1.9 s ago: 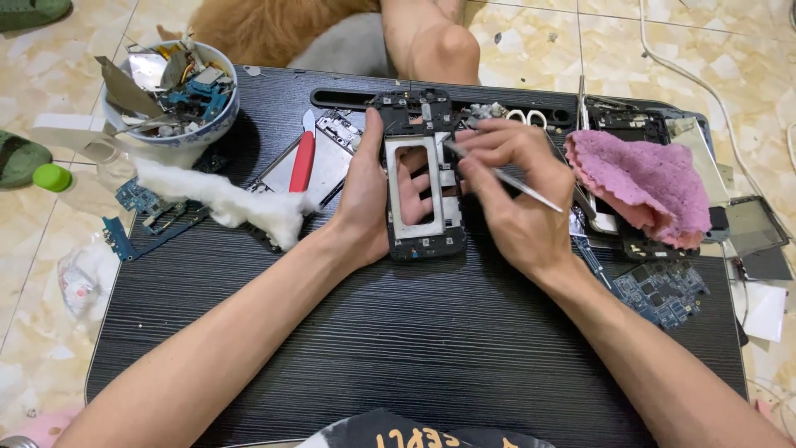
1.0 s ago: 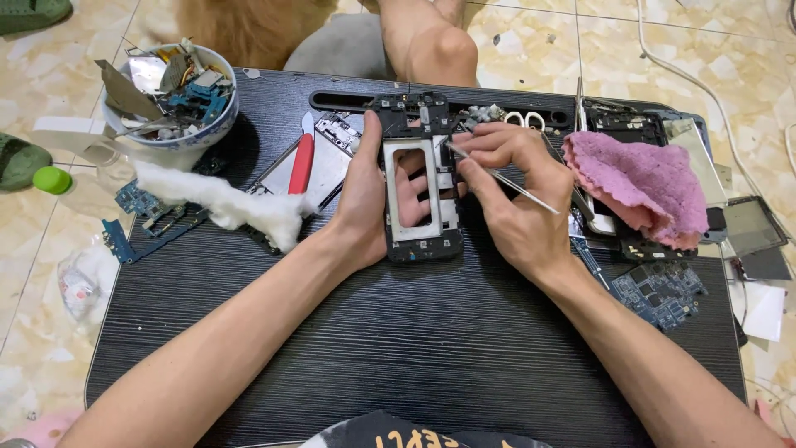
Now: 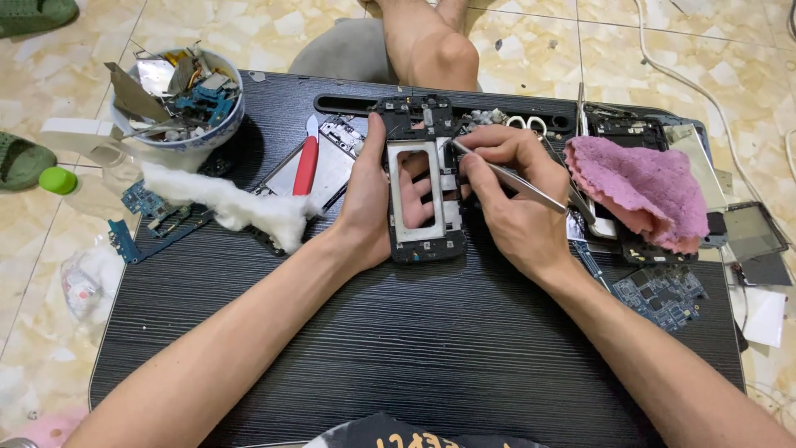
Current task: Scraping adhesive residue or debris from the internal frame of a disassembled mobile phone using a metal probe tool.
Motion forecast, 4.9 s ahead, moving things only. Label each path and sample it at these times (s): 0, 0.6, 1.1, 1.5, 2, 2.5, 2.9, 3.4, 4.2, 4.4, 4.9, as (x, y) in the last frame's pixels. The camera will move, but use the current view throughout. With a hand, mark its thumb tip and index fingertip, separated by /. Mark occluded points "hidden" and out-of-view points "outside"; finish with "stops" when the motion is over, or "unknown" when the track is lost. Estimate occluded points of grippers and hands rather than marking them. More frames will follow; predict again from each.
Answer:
black phone internal frame: (422, 180) (422, 177) (421, 177) (423, 177) (420, 182) (427, 175) (440, 123) (438, 110) (433, 112) stops
metal tweezers (probe tool): (510, 177) (505, 178) (505, 180) (514, 173) (520, 173) (529, 168) (537, 159) (539, 166) (510, 182) (496, 188) (492, 187)
left hand: (374, 114)/(447, 131) (374, 109)/(446, 128) (374, 111)/(450, 130) (373, 110)/(452, 131) (388, 132)/(445, 136) (409, 138)/(453, 133) (414, 136)/(437, 105) (415, 139)/(434, 114) stops
right hand: (467, 162)/(475, 160) (463, 168)/(476, 175) (464, 171)/(476, 177) (471, 166)/(486, 170) (478, 163)/(492, 162) (486, 156)/(508, 149) (502, 146)/(522, 137) (496, 149)/(517, 146) (480, 158)/(491, 169) (469, 165)/(480, 175) (466, 163)/(473, 168)

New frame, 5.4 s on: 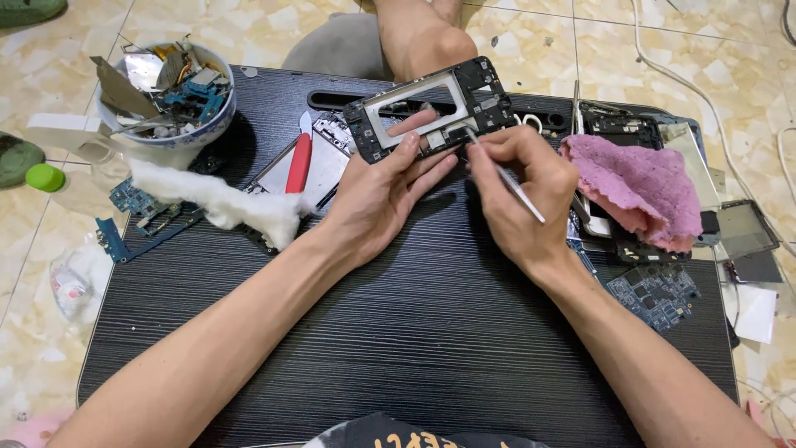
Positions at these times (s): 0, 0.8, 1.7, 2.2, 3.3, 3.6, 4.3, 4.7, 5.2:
black phone internal frame: (429, 111) (426, 110) (428, 110) (426, 112) (424, 110) (434, 137) (435, 143) (415, 162) (408, 163)
metal tweezers (probe tool): (506, 177) (503, 178) (512, 173) (508, 177) (490, 182) (520, 168) (530, 175) (511, 218) (514, 159)
left hand: (413, 136)/(433, 115) (413, 132)/(418, 113) (414, 136)/(432, 113) (414, 132)/(425, 111) (409, 136)/(425, 115) (380, 110)/(437, 124) (431, 167)/(438, 191) (406, 123)/(459, 144) (390, 115)/(440, 137)
right hand: (476, 149)/(480, 156) (474, 144)/(481, 159) (480, 144)/(488, 158) (476, 144)/(482, 155) (460, 155)/(468, 165) (490, 139)/(501, 138) (485, 153)/(480, 139) (459, 196)/(461, 180) (566, 195)/(479, 127)

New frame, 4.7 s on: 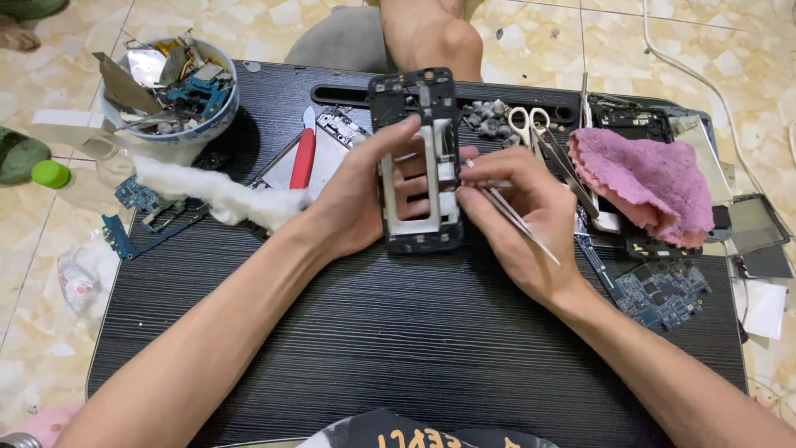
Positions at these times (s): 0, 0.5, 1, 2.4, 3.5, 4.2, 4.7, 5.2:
black phone internal frame: (417, 162) (410, 163) (410, 171) (416, 178) stops
metal tweezers (probe tool): (514, 218) (517, 159) (482, 168) (476, 162) (464, 161) stops
left hand: (408, 123)/(461, 144) (392, 114)/(442, 136) (391, 108)/(455, 150) (414, 133)/(432, 123) (404, 137)/(413, 124) (404, 130)/(418, 119) stops
right hand: (461, 196)/(464, 180) (569, 195)/(481, 126) (484, 184)/(479, 145) (481, 157)/(459, 141) (468, 164)/(449, 145) (474, 162)/(444, 147) stops

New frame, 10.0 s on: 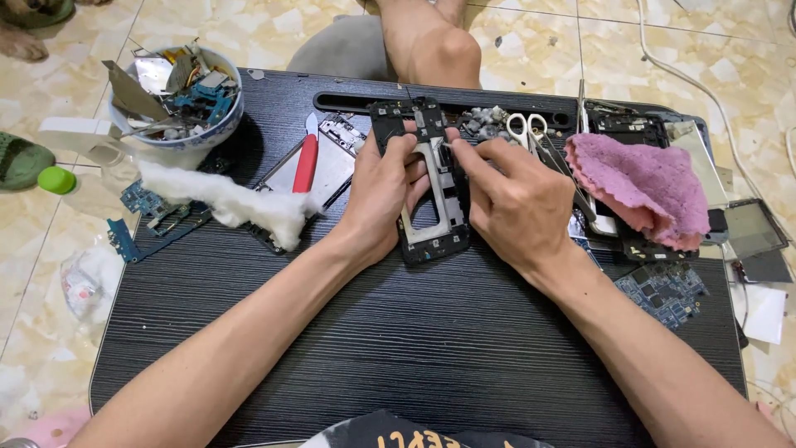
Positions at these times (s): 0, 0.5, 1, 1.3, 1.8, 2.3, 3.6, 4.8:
metal tweezers (probe tool): (470, 157) (469, 156) (471, 156) (468, 159) (474, 155) (472, 154) (491, 192) (521, 166)
right hand: (481, 160)/(450, 146) (482, 163)/(454, 148) (485, 164)/(452, 144) (482, 163)/(448, 143) (485, 158)/(454, 142) (482, 156)/(452, 140) (488, 171)/(474, 129) (467, 146)/(477, 154)

